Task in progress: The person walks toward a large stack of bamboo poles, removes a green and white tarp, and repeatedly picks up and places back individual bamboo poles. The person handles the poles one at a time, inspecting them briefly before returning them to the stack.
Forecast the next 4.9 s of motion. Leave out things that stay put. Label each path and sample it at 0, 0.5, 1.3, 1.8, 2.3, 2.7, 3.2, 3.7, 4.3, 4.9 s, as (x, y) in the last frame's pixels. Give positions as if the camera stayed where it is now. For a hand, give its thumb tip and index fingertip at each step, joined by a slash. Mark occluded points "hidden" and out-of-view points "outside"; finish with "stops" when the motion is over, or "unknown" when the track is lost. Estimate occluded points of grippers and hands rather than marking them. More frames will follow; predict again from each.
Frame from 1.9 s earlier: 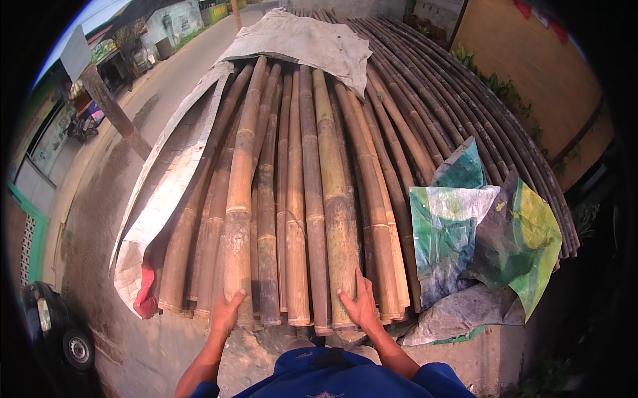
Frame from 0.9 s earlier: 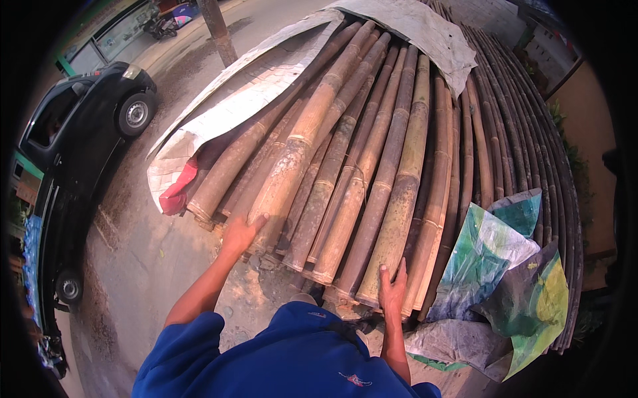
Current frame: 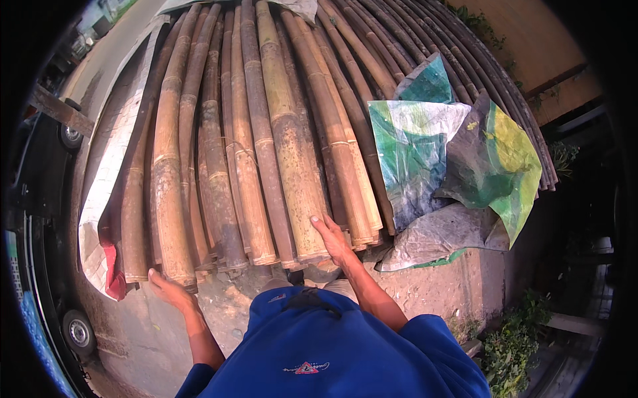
light tan mottled bamboo pole: (166, 139) (157, 140) (170, 121) stops
thick yellow-green bamboo pole: (286, 124) (284, 122) (290, 106) (287, 120) (287, 121) (286, 138) (286, 138) (288, 118) stops
left hand: (152, 267)/(152, 266) (137, 272)/(130, 276) (313, 227)/(287, 202) (306, 221)/(276, 207) (306, 221)/(276, 206) (311, 221)/(279, 207) (309, 224)/(283, 209) (311, 228)/(283, 211) (312, 232)/(283, 212) (309, 233)/(281, 211)
right hand: (313, 218)/(319, 213) (306, 224)/(319, 214) (368, 214)/(369, 212) (408, 184)/(422, 176) (374, 211)/(385, 208) (380, 210)/(389, 213) (384, 222)/(391, 217) (326, 248)/(323, 252) (329, 246)/(320, 246) (323, 246)/(318, 249)

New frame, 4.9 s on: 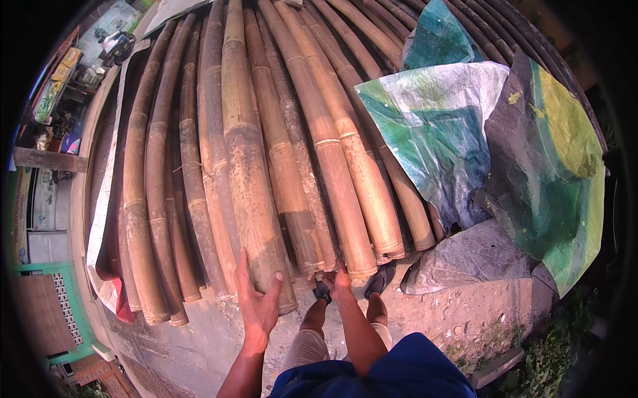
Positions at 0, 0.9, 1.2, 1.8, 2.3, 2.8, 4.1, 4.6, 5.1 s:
thick yellow-green bamboo pole: (242, 134) (258, 145) stops
smooth orange-brown bamboo pole: (278, 144) (271, 113) (272, 96) (275, 104) (275, 116) (280, 136) (290, 136) (303, 52) (384, 53)
left hand: (278, 276)/(243, 252) (313, 236)/(294, 238) (320, 235)/(305, 236) (318, 233)/(301, 241) (307, 238)/(296, 243) (303, 236)/(300, 240) (321, 270)/(314, 266) (393, 317)/(390, 271) (481, 263)/(447, 233)
right hand: (337, 262)/(334, 263) (316, 231)/(314, 241) (324, 229)/(324, 238) (322, 237)/(326, 244) (311, 225)/(307, 233) (308, 223)/(306, 232) (326, 259)/(319, 262) (429, 309)/(388, 291) (488, 280)/(474, 248)

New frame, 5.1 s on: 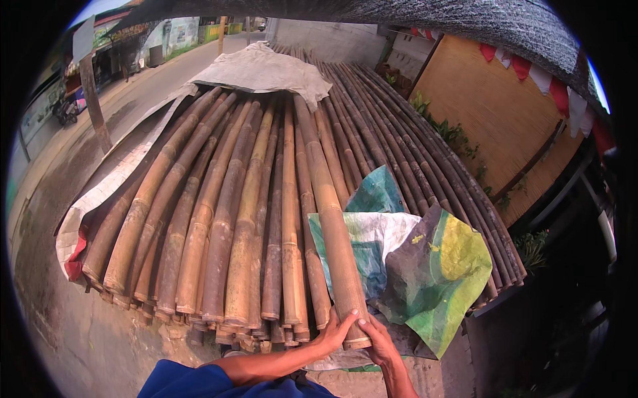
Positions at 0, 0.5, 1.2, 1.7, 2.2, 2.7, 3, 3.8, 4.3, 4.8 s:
smooth orange-brown bamboo pole: (327, 199) (284, 221) (284, 235) (288, 232) (290, 233) (276, 241) (282, 245) (275, 237) (281, 231) (281, 231)
left hand: (354, 311)/(339, 305) (292, 325)/(286, 330) (297, 319)/(276, 316) (292, 319)/(293, 326) (282, 316)/(301, 327) (287, 323)/(273, 321) (280, 321)/(289, 329) (283, 333)/(276, 332) (287, 326)/(279, 330) (286, 326)/(272, 330)
right hand: (359, 320)/(355, 312) (307, 340)/(310, 340) (285, 342)/(289, 339) (301, 337)/(289, 344) (296, 348)/(295, 348) (271, 352)/(275, 351) (283, 352)/(283, 350) (269, 350)/(273, 348) (283, 348)/(283, 347) (282, 347)/(282, 346)

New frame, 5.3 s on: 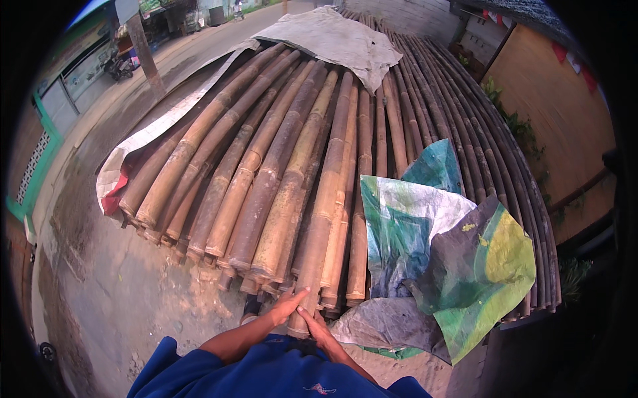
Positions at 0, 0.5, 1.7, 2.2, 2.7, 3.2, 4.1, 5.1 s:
smooth orange-brown bamboo pole: (327, 189) (328, 199) (307, 211) (306, 207) (320, 190) (316, 193) (313, 186) (298, 188)
dark purplish-brown bamboo pole: (276, 159) (276, 159) (230, 158) (237, 157) (237, 157) (237, 157) (246, 158) (320, 167)
left hand: (309, 289)/(296, 290) (278, 286)/(275, 290) (174, 228)/(191, 236) (208, 261)/(217, 266) (238, 246)/(244, 252) (242, 248)/(239, 256) (229, 249)/(236, 252) (297, 262)/(291, 264)
right hand: (300, 307)/(301, 306) (305, 307)/(306, 305) (309, 306)/(310, 307) (309, 306)/(313, 307) (313, 308)/(314, 309) (309, 310)/(310, 310) (297, 310)/(302, 311) (319, 266)/(321, 267)

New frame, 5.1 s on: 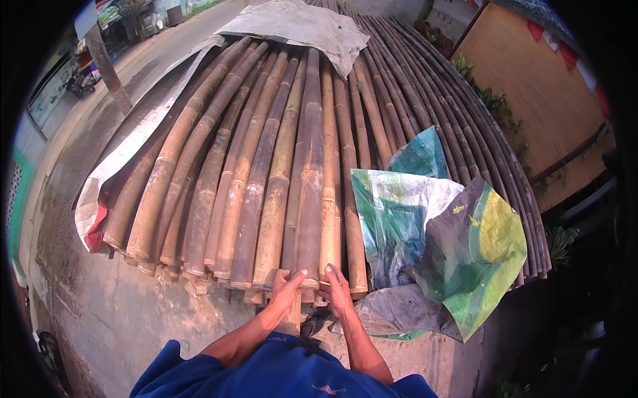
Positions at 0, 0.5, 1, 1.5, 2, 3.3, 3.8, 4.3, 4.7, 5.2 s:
dark purplish-brown bamboo pole: (312, 169) (321, 175) (328, 200) (326, 206) (317, 208) (273, 276) (273, 272) (265, 281) (279, 290) (281, 299)
left hand: (303, 270)/(295, 272) (305, 268)/(302, 269) (330, 269)/(336, 275) (339, 278)/(323, 274) (329, 288)/(315, 282) (279, 388)/(276, 377) (288, 314)/(282, 307) (272, 322)/(276, 319) (280, 319)/(288, 319) (288, 321)/(288, 315)
right hand: (325, 270)/(325, 269) (320, 252)/(315, 253) (348, 314)/(320, 321) (336, 323)/(331, 319) (325, 323)/(324, 319) outside outside outside outside outside

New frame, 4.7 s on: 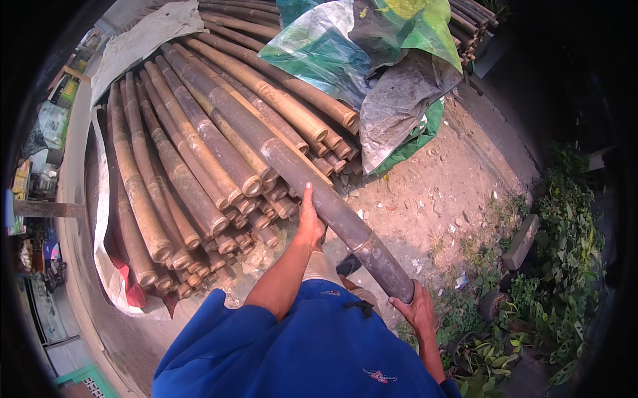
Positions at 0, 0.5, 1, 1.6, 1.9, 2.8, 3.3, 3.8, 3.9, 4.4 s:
dark purplish-brown bamboo pole: (274, 151) (284, 159) (271, 169) (258, 154) (252, 151) (255, 141) (255, 139) (257, 133) (255, 129) (219, 111)
left hand: (307, 185)/(320, 188) (313, 179)/(316, 184) (287, 195)/(308, 196) (306, 195)/(303, 201) (297, 203)/(315, 204) (303, 194)/(316, 194) (292, 192)/(316, 191) (310, 194)/(320, 196) (318, 198)/(326, 198) (318, 196)/(330, 197)
right hand: (390, 302)/(413, 281) (407, 281)/(408, 289) (391, 309)/(404, 302) (415, 302)/(418, 312) (413, 304)/(413, 306) (430, 272)/(423, 278) (438, 276)/(426, 282) (441, 280)/(427, 285) (441, 275)/(425, 278) (370, 203)/(364, 203)

